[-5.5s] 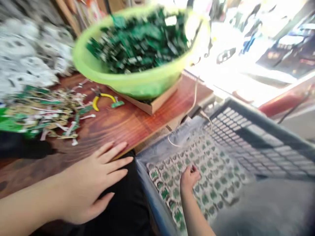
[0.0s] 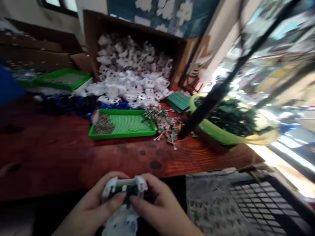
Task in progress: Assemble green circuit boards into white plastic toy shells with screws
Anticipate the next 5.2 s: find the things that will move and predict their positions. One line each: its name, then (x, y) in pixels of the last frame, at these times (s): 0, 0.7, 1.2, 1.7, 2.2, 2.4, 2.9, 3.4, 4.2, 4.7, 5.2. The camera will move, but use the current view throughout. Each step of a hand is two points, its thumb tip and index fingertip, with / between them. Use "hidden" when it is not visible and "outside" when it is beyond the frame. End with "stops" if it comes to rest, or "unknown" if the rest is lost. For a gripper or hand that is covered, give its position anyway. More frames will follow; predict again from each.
white plastic toy shell: (123, 206) (117, 213) (62, 200) (39, 194) (45, 190) (51, 187) (89, 189) (91, 188) (98, 186) (97, 187) (89, 189)
large green circuit board: (125, 193) (119, 194) (68, 176) (39, 177) (47, 168) (51, 165) (88, 169) (90, 169) (98, 168) (97, 168) (89, 171)
blue plastic button: hidden hidden hidden hidden (100, 104) (71, 175) (86, 194) (92, 192) (94, 191) (90, 199) (88, 197)
right hand: (129, 207)/(131, 192) (126, 195)/(132, 192) (113, 135)/(115, 135) (111, 108)/(114, 107) (102, 106)/(106, 106) (79, 171)/(78, 165) (94, 196)/(93, 190) (102, 197)/(96, 193) (100, 199)/(99, 196) (99, 200)/(95, 201) (97, 196)/(93, 199)

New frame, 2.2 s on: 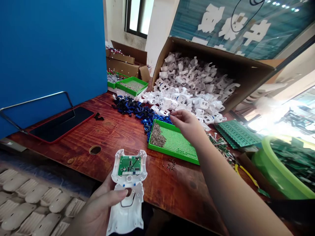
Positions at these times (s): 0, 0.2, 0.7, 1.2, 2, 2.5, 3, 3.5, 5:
white plastic toy shell: (128, 188) (144, 195) (158, 209) (160, 210) (160, 207) (159, 206) (158, 207) (156, 207) (186, 188)
large green circuit board: (130, 166) (143, 171) (159, 184) (160, 185) (163, 185) (162, 185) (159, 186) (158, 186) (188, 173)
blue plastic button: (170, 117) (162, 192) (156, 214) (160, 215) (159, 213) (156, 220) (156, 218) (154, 220) (180, 192)
left hand: (129, 185)/(130, 163) (140, 216)/(146, 171) outside/(155, 178) (173, 228)/(157, 176) (167, 228)/(161, 181) (165, 234)/(162, 184) (171, 221)/(161, 183) (166, 223)/(159, 184) (191, 191)/(183, 168)
right hand: (170, 119)/(171, 119) (165, 190)/(163, 182) (165, 221)/(163, 213) (174, 229)/(165, 217) (173, 231)/(164, 221) (169, 229)/(161, 226) (168, 224)/(161, 222) (165, 231)/(160, 228) (244, 207)/(245, 199)

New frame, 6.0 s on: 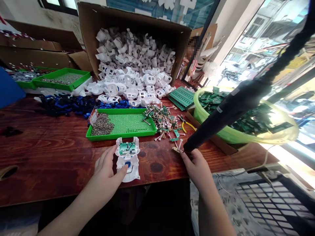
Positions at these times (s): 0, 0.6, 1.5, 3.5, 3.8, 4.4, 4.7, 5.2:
narrow circuit board with red-white wire: (178, 149) (150, 203) (119, 211) hidden hidden (131, 180) (119, 207) (124, 204)
left hand: (124, 161)/(117, 145) (129, 222)/(145, 213) (105, 216)/(117, 202) (92, 122)/(91, 119) (85, 121)/(83, 119) unknown
right hand: (182, 151)/(181, 153) (158, 200)/(156, 202) (132, 218)/(126, 214) unknown

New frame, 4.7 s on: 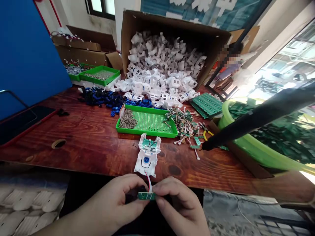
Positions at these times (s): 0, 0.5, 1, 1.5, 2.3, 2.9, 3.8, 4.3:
narrow circuit board with red-white wire: (147, 196) (150, 195) (151, 192) (148, 189) (145, 184) (146, 186) (147, 205) (146, 198)
small black plastic piece: (140, 191) (140, 194) (142, 195) (140, 188) (143, 193) (140, 185) (144, 202) (139, 198)
left hand: (148, 199)/(150, 203) (146, 199)/(154, 200) (145, 201)/(154, 199) (144, 194)/(152, 183) (145, 184)/(154, 180) (145, 189)/(154, 184) (135, 211)/(156, 188) (140, 205)/(158, 190)
right hand: (160, 198)/(155, 195) (163, 197)/(159, 193) (161, 195)/(161, 189) (160, 197)/(154, 193) (148, 202)/(150, 185) (152, 199)/(152, 191) (158, 212)/(155, 198) (155, 207)/(151, 199)

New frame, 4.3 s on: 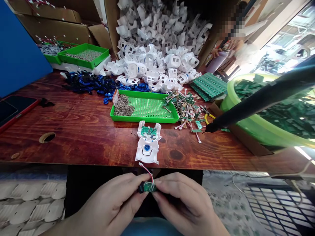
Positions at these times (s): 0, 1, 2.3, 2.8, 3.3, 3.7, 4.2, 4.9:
narrow circuit board with red-white wire: (149, 187) (142, 180) (136, 215) (134, 220) (144, 211) (148, 203) (144, 184) (157, 128)
small black plastic piece: (141, 188) (137, 181) (121, 223) (121, 227) (137, 221) (138, 210) (137, 188) (156, 132)
left hand: (143, 194)/(161, 178) (143, 183)/(152, 176) (113, 211)/(136, 198) (118, 217)/(138, 203) (131, 216)/(151, 199) (127, 207)/(149, 193) (142, 190)/(153, 179) (141, 157)/(136, 144)
right hand: (159, 194)/(154, 189) (151, 188)/(147, 187) (151, 210)/(151, 205) (149, 213)/(144, 214) (152, 223)/(146, 223) (157, 210)/(162, 196) (153, 199)/(152, 184) (157, 136)/(159, 125)

